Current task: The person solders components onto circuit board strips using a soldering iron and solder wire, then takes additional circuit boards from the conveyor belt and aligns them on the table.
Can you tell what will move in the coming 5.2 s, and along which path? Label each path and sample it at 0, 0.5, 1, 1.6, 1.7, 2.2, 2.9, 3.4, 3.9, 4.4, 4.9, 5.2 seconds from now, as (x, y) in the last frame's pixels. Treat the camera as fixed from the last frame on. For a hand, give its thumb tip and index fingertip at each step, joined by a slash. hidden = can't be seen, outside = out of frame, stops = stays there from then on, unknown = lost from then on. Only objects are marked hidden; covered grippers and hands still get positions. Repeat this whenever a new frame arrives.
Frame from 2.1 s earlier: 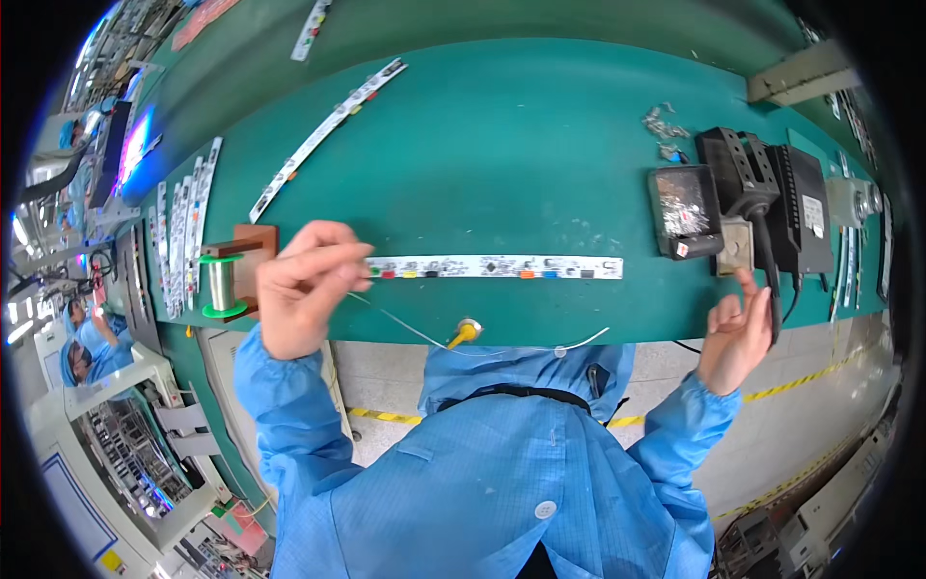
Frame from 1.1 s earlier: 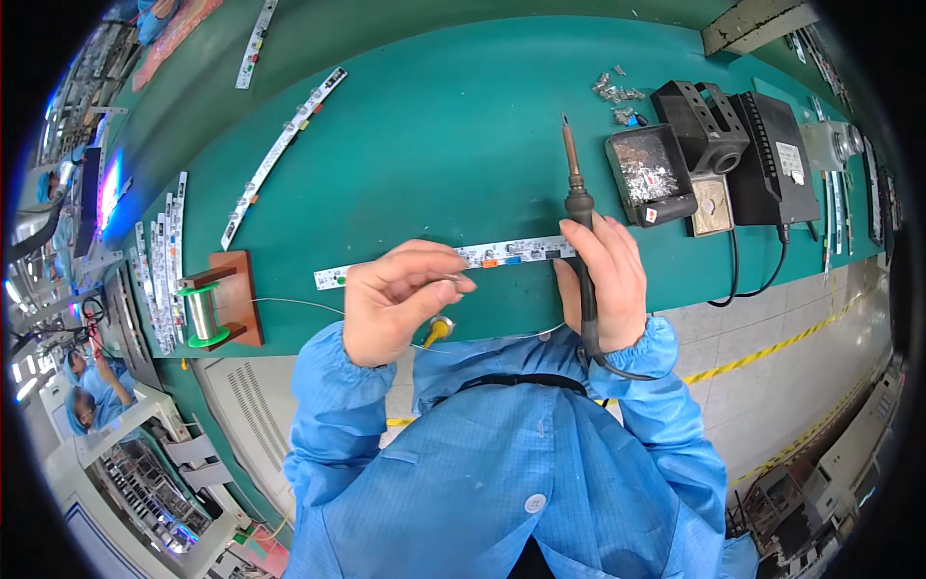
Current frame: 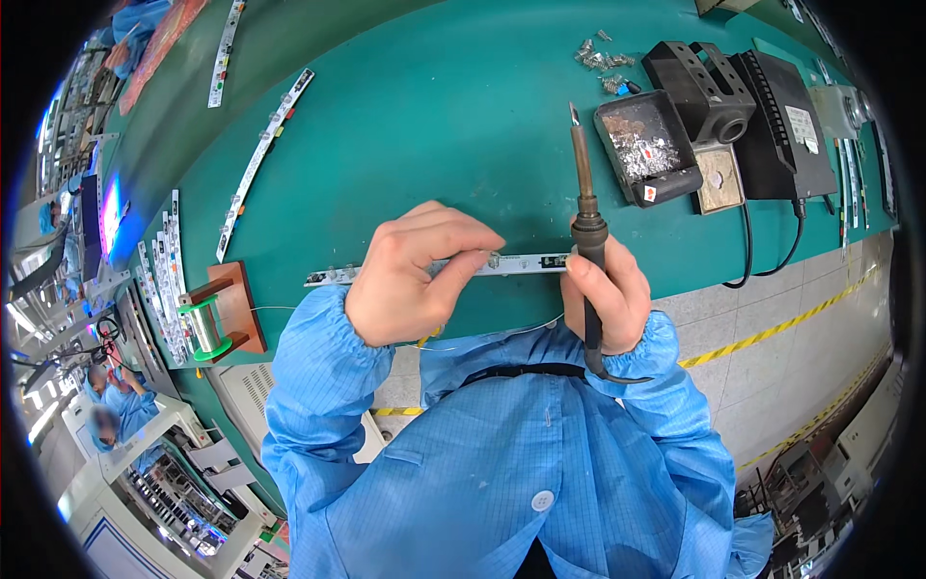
black soldering iron: (589, 234) (589, 236) (594, 238) (594, 235) (594, 230) (586, 197) (604, 280) (668, 244) (651, 210) (627, 259) (629, 252) (633, 247)
white circuit board strip: (451, 268) (525, 265) (525, 267) (486, 269) (495, 267) (405, 259) (435, 253) stops
thin silver solder wire: (427, 347) (427, 347) (427, 347) (427, 347) (427, 347) (427, 347) (392, 340) (376, 342) (381, 342) (392, 323) stops
left hand: (474, 251)/(489, 238) (503, 261)/(523, 254) (504, 260)/(529, 258) (508, 279)/(522, 260) (510, 280)/(523, 265) (510, 252)/(512, 243) (563, 361)/(562, 356) (480, 318)/(475, 325) (496, 321)/(493, 323) (511, 293)/(496, 303) (512, 291)/(500, 301) (516, 287)/(504, 299)
right hand: (570, 270)/(572, 250) (571, 275)/(579, 240) (569, 277)/(578, 246) (567, 281)/(570, 248) (572, 265)/(579, 250) (575, 239)/(574, 198) (580, 341)/(613, 298) (649, 289)/(663, 251) (631, 285)/(659, 222) (647, 263)/(638, 249) (652, 249)/(638, 241) (657, 242)/(641, 233)

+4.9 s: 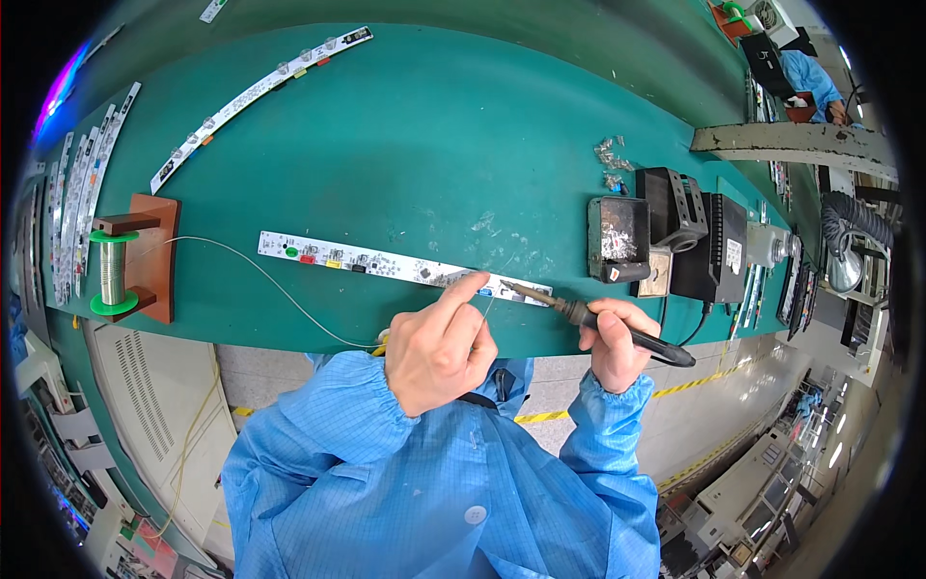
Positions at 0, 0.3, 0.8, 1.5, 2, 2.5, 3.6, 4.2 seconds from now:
black soldering iron: (582, 314) (584, 311) (591, 316) (551, 253) (501, 356) (497, 352) (546, 319) (596, 311)
thin silver solder wire: (321, 327) (320, 326) (323, 328) (274, 332) (292, 326) (295, 325) (318, 356) (330, 311)
left hand: (475, 325)/(467, 332) (479, 322)/(471, 331) (480, 321)/(471, 330) (409, 311)/(398, 320) (432, 302)/(422, 310) (435, 299)/(425, 306) (510, 389)/(510, 384) (490, 310)/(481, 316)
right hand: (602, 316)/(591, 307) (606, 312)/(593, 302) (610, 318)/(599, 310) (528, 290)/(549, 255) (495, 381)/(503, 360) (493, 366)/(501, 346) (519, 374)/(562, 324) (615, 318)/(606, 303)

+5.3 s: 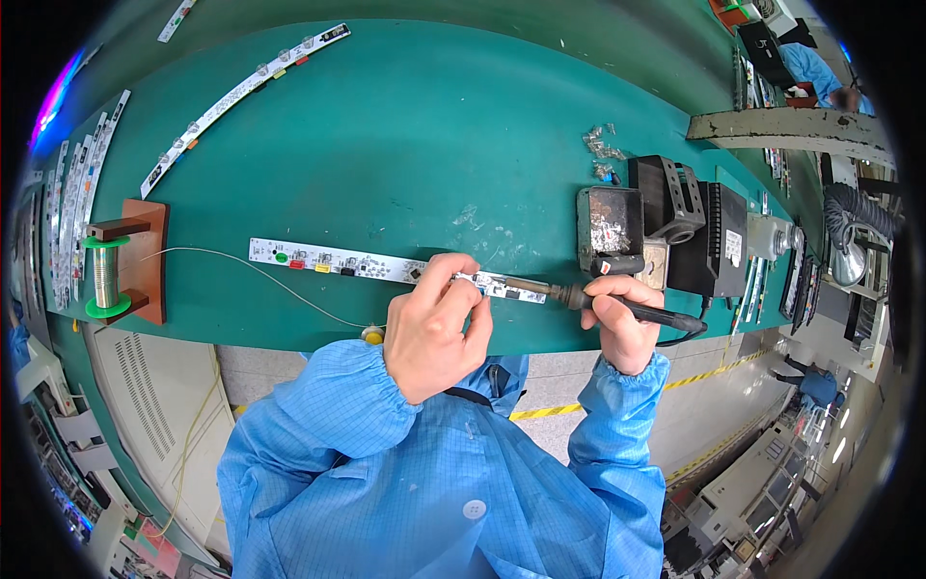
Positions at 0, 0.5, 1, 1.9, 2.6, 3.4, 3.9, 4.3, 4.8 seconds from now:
black soldering iron: (582, 298) (613, 318) (598, 304) (599, 293) (623, 327) (578, 293) (594, 302) (616, 286) (622, 274)
white circuit board strip: (399, 269) (399, 269) (399, 269) (399, 269) (403, 270) (408, 284) (411, 296) (423, 282) (424, 284)
thin silver solder wire: (311, 304) (312, 308) (321, 320) (329, 337) stops
left hand: (479, 302)/(471, 307) (482, 319)/(472, 324) (515, 373)/(521, 365) (264, 274)/(257, 236) (259, 274)/(260, 241) (253, 276)/(250, 259) (220, 301)/(218, 270) (257, 307)/(253, 270) (253, 310)/(248, 287)
right hand: (599, 303)/(587, 289) (630, 337)/(622, 319) (583, 357)/(609, 311) (568, 320)/(597, 294) (587, 349)/(618, 326) (542, 305)/(574, 291) (543, 319)/(593, 308) (576, 310)/(618, 289) (581, 308)/(623, 283)

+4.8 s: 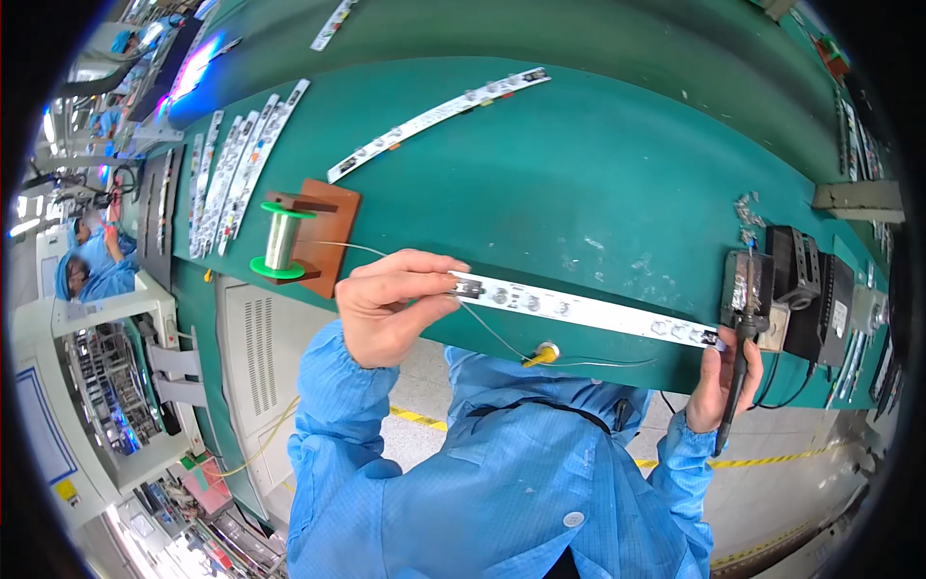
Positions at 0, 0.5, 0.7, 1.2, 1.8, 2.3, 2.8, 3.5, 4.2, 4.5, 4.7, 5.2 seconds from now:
black soldering iron: (747, 330) (731, 346) (733, 351) (745, 353) (714, 345) (756, 346) (755, 330) (728, 331) (734, 326) (753, 337) (735, 335) (747, 373)
white circuit board strip: (593, 313) (573, 305) (574, 308) (571, 307) (506, 262) (568, 298) (568, 298) outside stops
white circuit board strip: (434, 116) (434, 116) (434, 116) (434, 116) (434, 116) (434, 116) (434, 116) (434, 116) (559, 234) (637, 317) (622, 306) (588, 295)
left hand: (449, 304)/(455, 285) (404, 266)/(408, 242) (405, 264)/(410, 240) (395, 252)/(404, 226) (368, 237)/(375, 209) (404, 253)/(413, 220) (399, 232)/(418, 237) (478, 45)/(479, 43) (471, 238)/(488, 213) (528, 301)/(558, 281) (534, 297)/(559, 277) (451, 279)/(472, 237)
right hand: (710, 356)/(747, 338) (685, 363)/(733, 354) (689, 367)/(734, 361) (690, 372)/(736, 360) (687, 357)/(716, 332) (712, 383)/(762, 349) (728, 358)/(759, 329) (700, 356)/(732, 333) (694, 357)/(735, 331) (704, 365)/(754, 345) (689, 361)/(737, 342) (710, 390)/(743, 380)

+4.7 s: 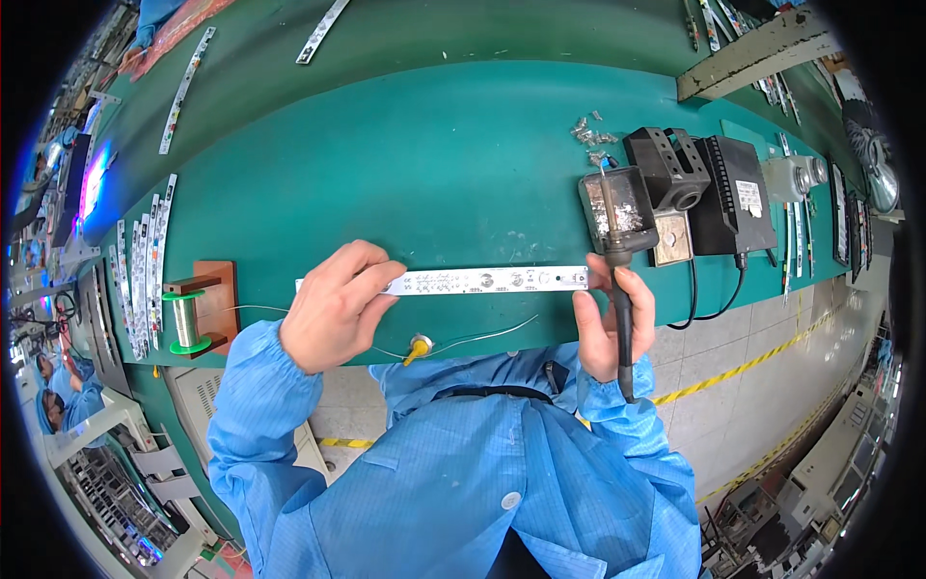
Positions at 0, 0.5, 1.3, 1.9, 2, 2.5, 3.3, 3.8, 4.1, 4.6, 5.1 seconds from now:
black soldering iron: (616, 261) (653, 294) (572, 270) (594, 260) (596, 261) (615, 270) (606, 264) (624, 272) (615, 286) (530, 346) (656, 281)
white circuit board strip: (441, 281) (432, 281) (405, 295) (429, 284) (428, 284) (425, 283) (422, 289) (421, 290) (406, 276) (357, 237) (433, 282)
left hand: (387, 300)/(397, 275) (324, 309)/(323, 267) (303, 323)/(295, 292) (261, 293)/(256, 251) (257, 290)/(252, 248) (257, 287)/(271, 259) (245, 298)/(255, 267) (256, 299)/(261, 261) (261, 294)/(258, 231) (340, 245)/(321, 190) (409, 317)/(444, 245)
right hand: (576, 305)/(620, 267) (619, 325)/(650, 303) (552, 298)/(560, 273) (545, 314)/(590, 273) (546, 317)/(591, 274) (579, 311)/(614, 277) (568, 319)/(609, 274) (585, 327)/(629, 280) (569, 320)/(614, 299) (484, 370)/(511, 371) (570, 320)/(639, 307)

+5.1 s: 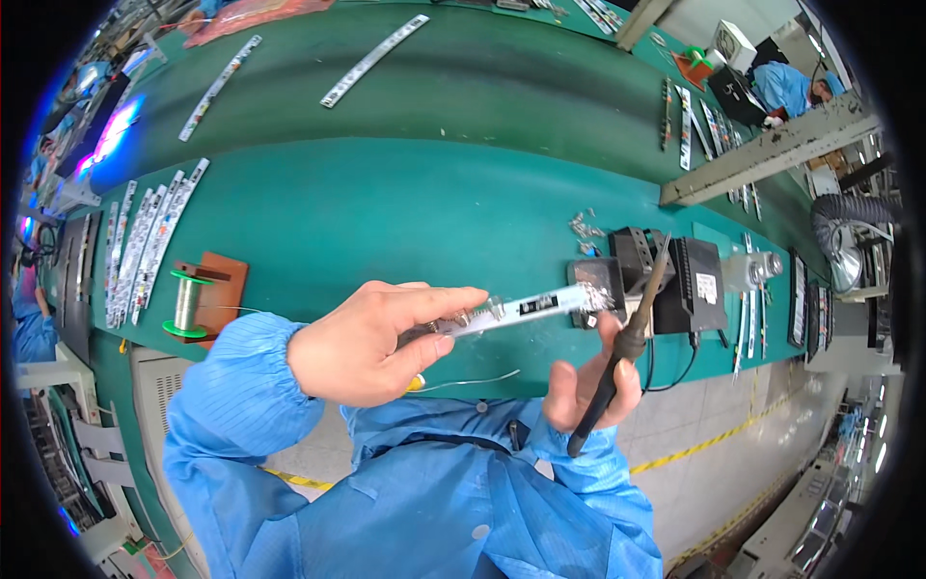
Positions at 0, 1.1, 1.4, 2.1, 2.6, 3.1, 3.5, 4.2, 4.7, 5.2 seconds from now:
black soldering iron: (629, 342) (544, 335) (558, 354) (547, 364) (564, 364) (556, 374) (556, 374) (538, 340) (545, 340) (559, 370)
white circuit board strip: (463, 321) (422, 326) (420, 327) (420, 327) (420, 327) (420, 327) (420, 327) (427, 342) (430, 341) (483, 334)
thin silver solder wire: (434, 386) (434, 386) (378, 371) (379, 371) (367, 347) (364, 350) (364, 356) (334, 343) stops
left hand: (442, 345)/(484, 293) (487, 400)/(490, 387) (493, 408)/(493, 398) (497, 421)/(492, 414) (470, 380)/(463, 383) (469, 380)/(463, 382) (474, 375)/(468, 377) (455, 357)/(462, 341) (470, 356)/(486, 339) (480, 346)/(487, 337)
right hand: (558, 370)/(617, 357) (528, 357)/(538, 331) (530, 389)/(556, 358) (526, 410)/(550, 369) (578, 384)/(579, 354) (558, 388)/(564, 371) (559, 388)/(564, 372) (518, 363)/(526, 344) (522, 369)/(536, 348) (560, 389)/(566, 369)

